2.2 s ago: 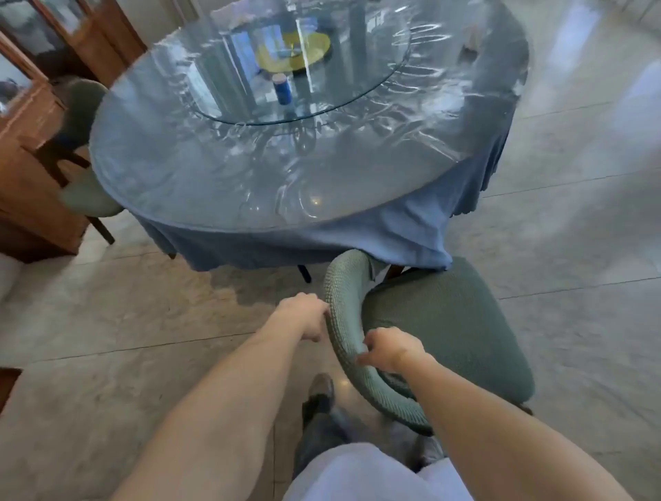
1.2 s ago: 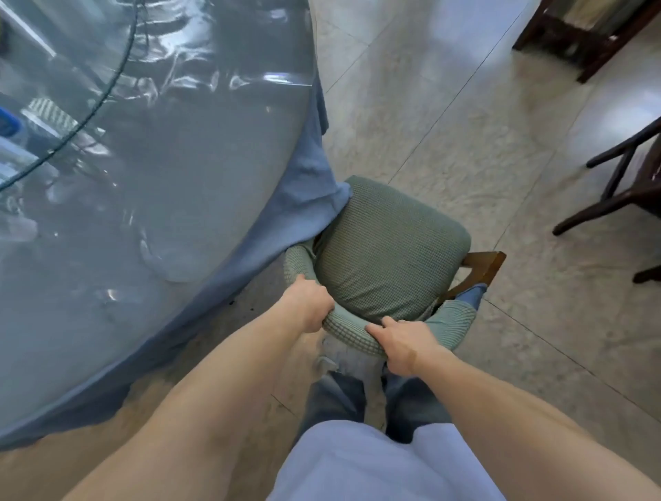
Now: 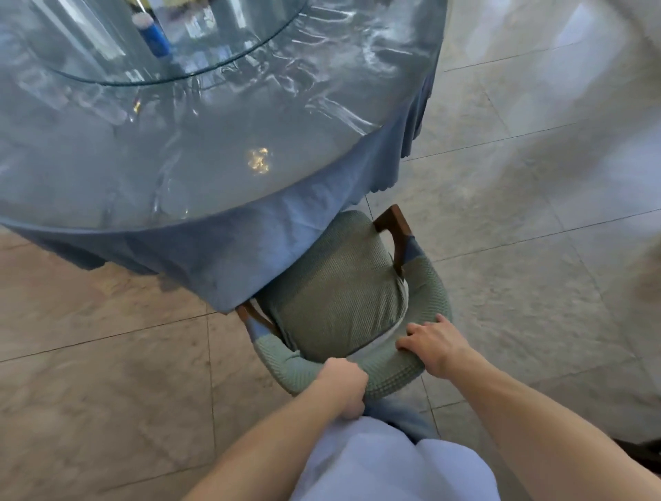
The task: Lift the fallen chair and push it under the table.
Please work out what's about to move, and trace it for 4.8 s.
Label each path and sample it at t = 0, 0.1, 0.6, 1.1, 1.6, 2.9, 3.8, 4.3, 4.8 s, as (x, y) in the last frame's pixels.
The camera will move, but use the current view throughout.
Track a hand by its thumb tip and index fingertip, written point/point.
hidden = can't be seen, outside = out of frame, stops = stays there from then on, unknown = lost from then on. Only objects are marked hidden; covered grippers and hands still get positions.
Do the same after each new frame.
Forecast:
green upholstered wooden armchair: (341, 305) (340, 303) (347, 300) (289, 269) (289, 269) hidden hidden hidden hidden
left hand: (359, 399)/(349, 392) (361, 398)/(349, 391) (380, 363)/(361, 354) (548, 266)/(527, 255) (569, 177)/(551, 170) outside outside outside outside
right hand: (420, 357)/(400, 344) (420, 358)/(399, 342) (440, 356)/(416, 325) (640, 273)/(619, 264) (651, 171)/(637, 173) outside outside outside outside

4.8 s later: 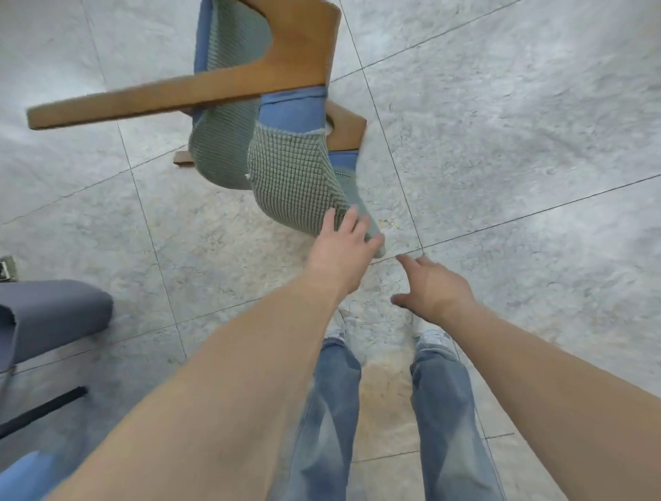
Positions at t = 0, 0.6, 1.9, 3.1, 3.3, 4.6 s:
green upholstered wooden armchair: (271, 129) (264, 123) (162, 142) (175, 185) (191, 233) (234, 474)
left hand: (350, 266)/(374, 230) (358, 224)/(355, 230) outside (83, 373)/(114, 333) (179, 445)/(199, 402) outside
right hand: (390, 296)/(399, 255) (363, 244)/(374, 251) outside (133, 84)/(100, 159) (145, 110)/(127, 206) outside

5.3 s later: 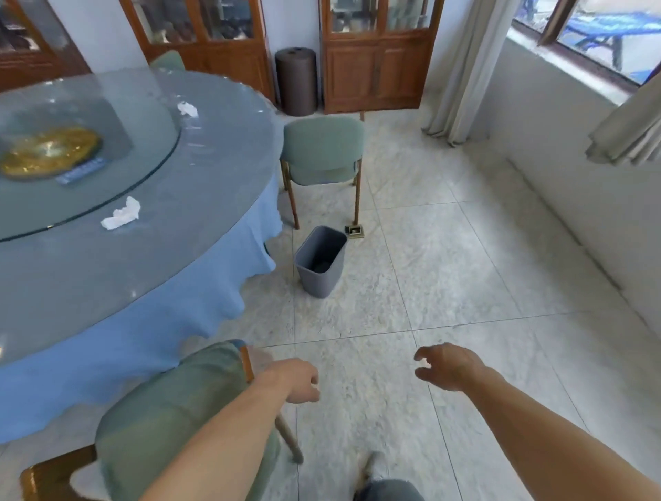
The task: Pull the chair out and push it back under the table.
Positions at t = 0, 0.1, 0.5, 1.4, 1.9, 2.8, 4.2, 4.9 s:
green upholstered wooden armchair: (322, 153) (322, 153) (322, 153) (322, 153) (322, 153) (325, 150) (333, 119) (320, 107)
left hand: (326, 386)/(321, 374) (350, 359)/(344, 349) (371, 287)/(363, 283) (380, 163)/(373, 168) (372, 131)/(364, 134) (302, 129)/(303, 130) (362, 83)/(357, 87) (355, 64)/(348, 70)
right hand: (421, 364)/(420, 352) (447, 341)/(444, 332) (452, 276)/(450, 273) (428, 147)/(427, 149) (407, 108)/(403, 108) (343, 124)/(333, 123) (369, 71)/(363, 77) (346, 52)/(343, 60)

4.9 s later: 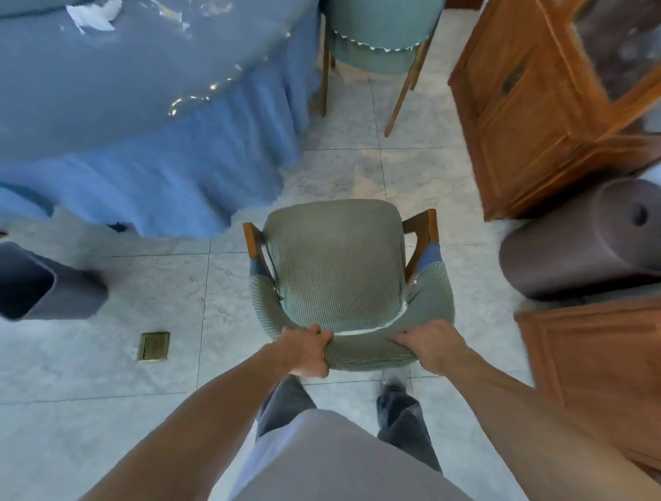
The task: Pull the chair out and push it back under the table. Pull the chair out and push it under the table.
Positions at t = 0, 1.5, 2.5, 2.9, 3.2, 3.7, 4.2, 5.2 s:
green upholstered wooden armchair: (346, 281) (247, 255) (192, 239) stops
green upholstered wooden armchair: (380, 33) (380, 33) (380, 33) (380, 33) (380, 33) (380, 33) outside (385, 0)
left hand: (323, 371)/(327, 344) (210, 332)/(217, 313) (378, 174)/(366, 165) (427, 115)/(418, 110) (419, 81)/(411, 79) outside outside outside
right hand: (419, 345)/(387, 332) (294, 266)/(283, 271) (446, 153)/(445, 162) (504, 106)/(499, 115) (494, 73)/(490, 82) outside outside outside

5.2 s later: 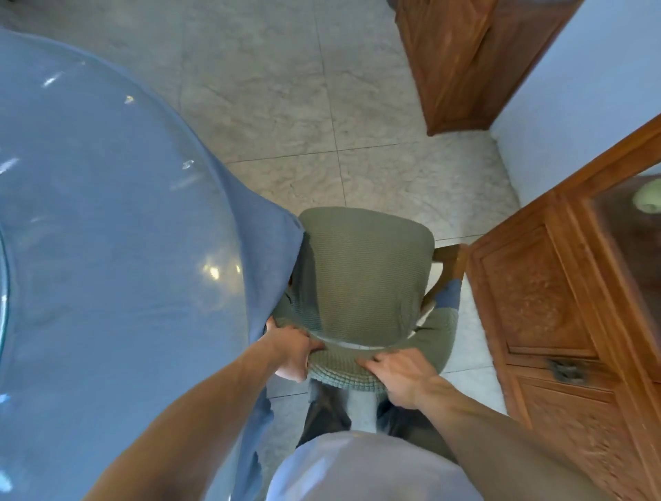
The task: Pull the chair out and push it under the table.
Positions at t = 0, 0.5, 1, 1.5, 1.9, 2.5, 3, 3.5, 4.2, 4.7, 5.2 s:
green upholstered wooden armchair: (364, 294) (396, 247) (386, 214) (353, 183) (350, 206) (363, 210) (335, 191) stops
left hand: (301, 371)/(324, 347) (371, 295)/(374, 290) (418, 254)/(415, 258) (408, 203)/(403, 209) (432, 205)/(424, 207) (464, 216)/(430, 223) (395, 104)/(374, 126) (314, 5)/(301, 19) outside/(192, 2) outside outside
right hand: (392, 381)/(357, 354) (485, 271)/(445, 265) (479, 182)/(460, 193) (417, 118)/(406, 136) (398, 119)/(396, 133) (428, 125)/(413, 145) (369, 62)/(357, 77) outside outside outside outside

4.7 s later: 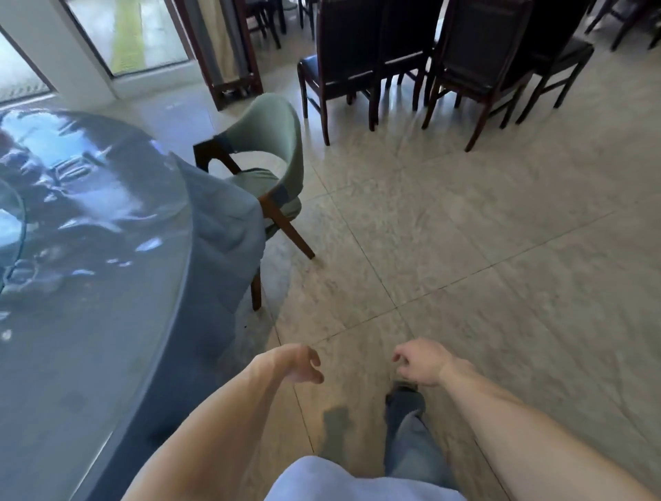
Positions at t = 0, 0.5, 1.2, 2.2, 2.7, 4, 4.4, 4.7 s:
green upholstered wooden armchair: (258, 176) (258, 176) (258, 176) (254, 146) (257, 148) (193, 159) (187, 150) (181, 133)
left hand: (324, 370)/(320, 355) (378, 233)/(371, 227) (343, 141)/(334, 142) (303, 115)/(287, 132) (298, 126)/(288, 132) (210, 160)/(200, 162) (217, 145)/(204, 165) (174, 119)/(171, 136)
right hand: (402, 361)/(396, 352) (450, 216)/(445, 214) (393, 122)/(385, 122) (287, 91)/(270, 93) (272, 99)/(269, 107) (187, 131)/(186, 141) (186, 125)/(183, 135) (169, 112)/(164, 121)

